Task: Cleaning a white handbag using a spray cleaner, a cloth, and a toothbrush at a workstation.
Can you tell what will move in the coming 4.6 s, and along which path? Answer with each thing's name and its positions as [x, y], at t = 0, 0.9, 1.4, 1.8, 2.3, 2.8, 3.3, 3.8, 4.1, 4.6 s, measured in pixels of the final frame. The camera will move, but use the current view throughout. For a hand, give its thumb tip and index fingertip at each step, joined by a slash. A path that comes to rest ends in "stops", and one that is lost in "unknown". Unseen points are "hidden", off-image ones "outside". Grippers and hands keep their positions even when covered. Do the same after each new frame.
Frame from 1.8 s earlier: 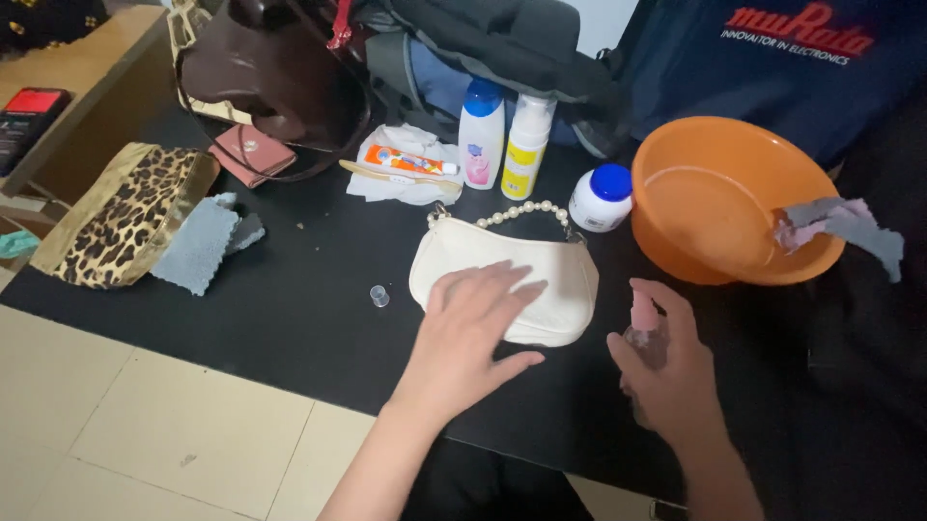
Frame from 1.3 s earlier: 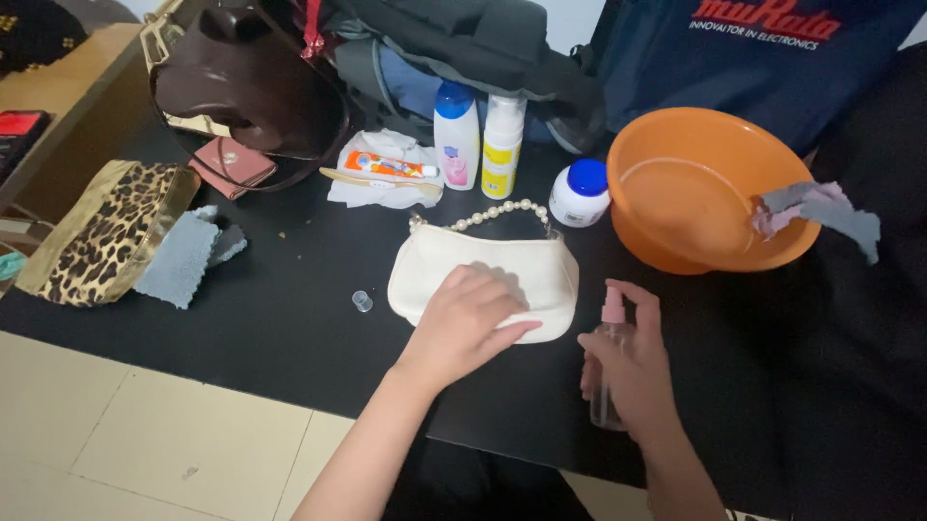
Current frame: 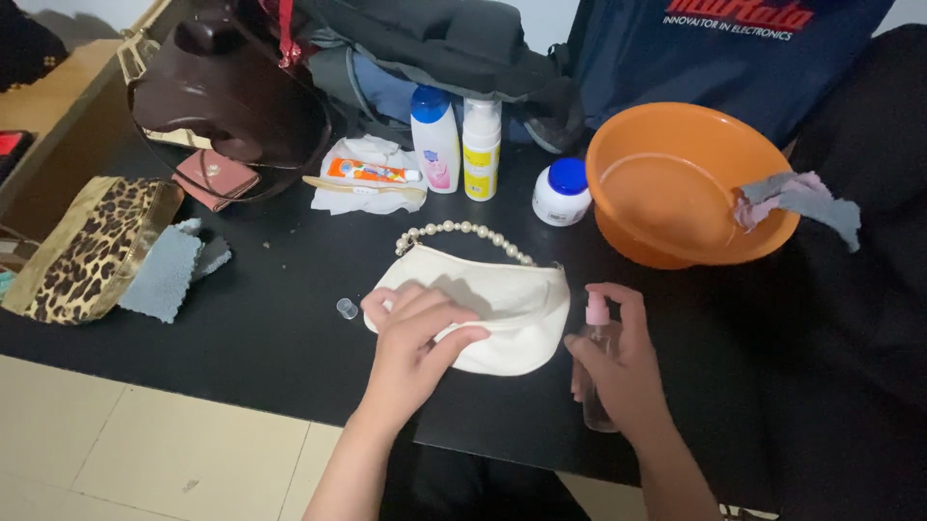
white handbag with pearl handle: [475, 308] [465, 309] [459, 303] [496, 287] [504, 290] [502, 293] [524, 276] [527, 273] [475, 250] [468, 262]
clear spray bottle with pink nozzle: [597, 362] [568, 324] [504, 327] [541, 387] [561, 360] [572, 358] [534, 379] [515, 379] [523, 360] [534, 403]
left hand: [486, 334]/[479, 338] [397, 340]/[383, 308] [401, 323]/[404, 307] [455, 309]/[440, 325] [447, 304]/[433, 330] [442, 305]/[433, 334] [479, 282]/[485, 307] [492, 269]/[495, 282] [497, 272]/[464, 309] [466, 364]/[472, 309]
right hand: [570, 343]/[586, 293] [563, 335]/[534, 312] [488, 325]/[468, 282] [518, 351]/[527, 321] [548, 326]/[556, 303] [559, 316]/[562, 298] [503, 356]/[507, 325] [481, 363]/[484, 328] [497, 346]/[491, 315] [516, 340]/[511, 323]

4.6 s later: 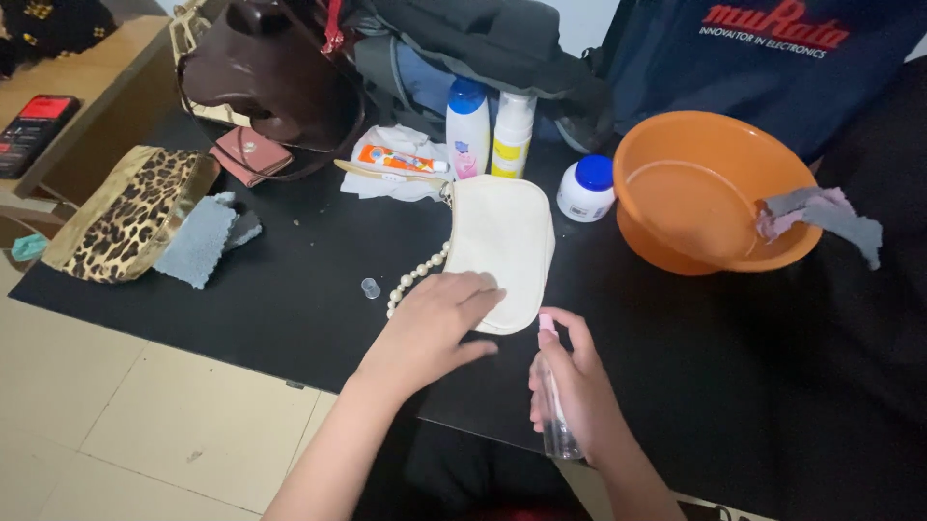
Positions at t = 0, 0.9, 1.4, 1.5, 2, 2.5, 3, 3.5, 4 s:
white handbag with pearl handle: [500, 250] [529, 253] [515, 277] [516, 291] [486, 289] [496, 281] [496, 281] [497, 267] [494, 238]
clear spray bottle with pink nozzle: [555, 391] [547, 356] [595, 366] [593, 361] [567, 267] [568, 326] [607, 337] [728, 333] [781, 335]
left hand: [489, 349]/[500, 296] [566, 291]/[549, 290] [518, 350]/[515, 358] [490, 370]/[506, 368] [458, 369]/[448, 325] [481, 370]/[399, 262] [493, 374]/[449, 266] [499, 333]/[502, 291] [456, 287]/[488, 248]
right hand: [542, 328]/[535, 314] [524, 335]/[524, 305] [604, 314]/[601, 289] [587, 321]/[585, 291] [538, 256]/[543, 238] [543, 308]/[529, 297] [594, 282]/[594, 271] [710, 333]/[790, 297] [747, 338]/[892, 315]

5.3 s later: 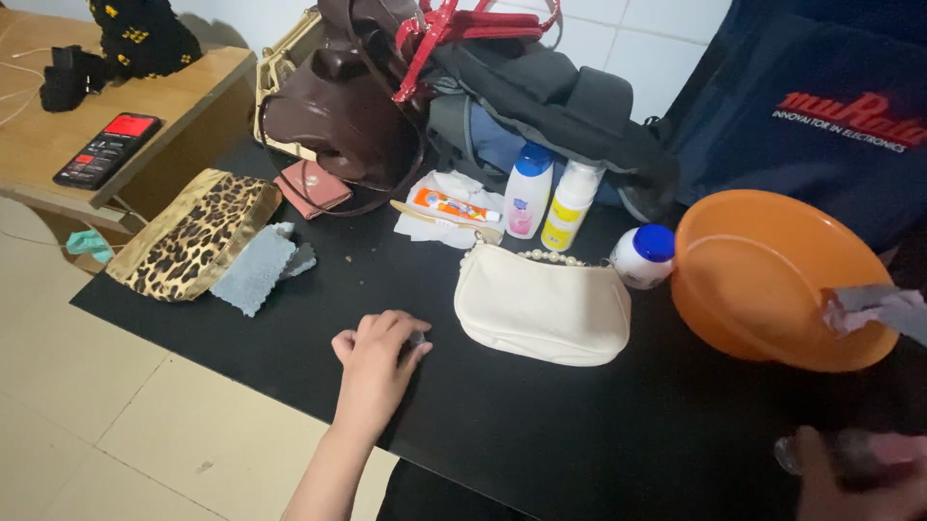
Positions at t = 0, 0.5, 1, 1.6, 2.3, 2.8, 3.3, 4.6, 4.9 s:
clear spray bottle with pink nozzle: [855, 453] [558, 481] [561, 516] [634, 479] [611, 321] [611, 212] [603, 221] stops
small clear plastic cap: [417, 339] [507, 409] [548, 490] [642, 445] [652, 314] [629, 181] [619, 190] stops
left hand: [426, 347]/[426, 328] [495, 388]/[500, 401] [562, 462]/[559, 481] outside/[554, 421] [474, 405]/[473, 360] [404, 393]/[359, 444] [415, 399]/[374, 435] [311, 337]/[308, 312] [315, 338]/[311, 312]
right hand: [825, 433]/[891, 437] [553, 500]/[578, 404] [554, 437]/[556, 432] [598, 462]/[633, 417] [595, 347]/[618, 320] [598, 205]/[628, 182] [594, 234]/[630, 178] [639, 431]/[639, 404] [605, 440]/[614, 406]

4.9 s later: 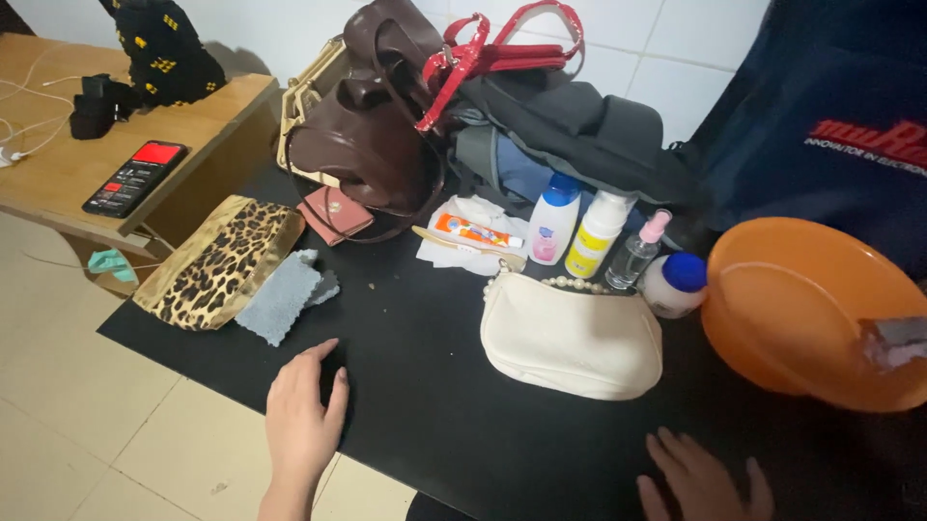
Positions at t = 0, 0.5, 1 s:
right hand: [639, 481]/[645, 443] [400, 494]/[416, 424] [608, 476]/[576, 462]

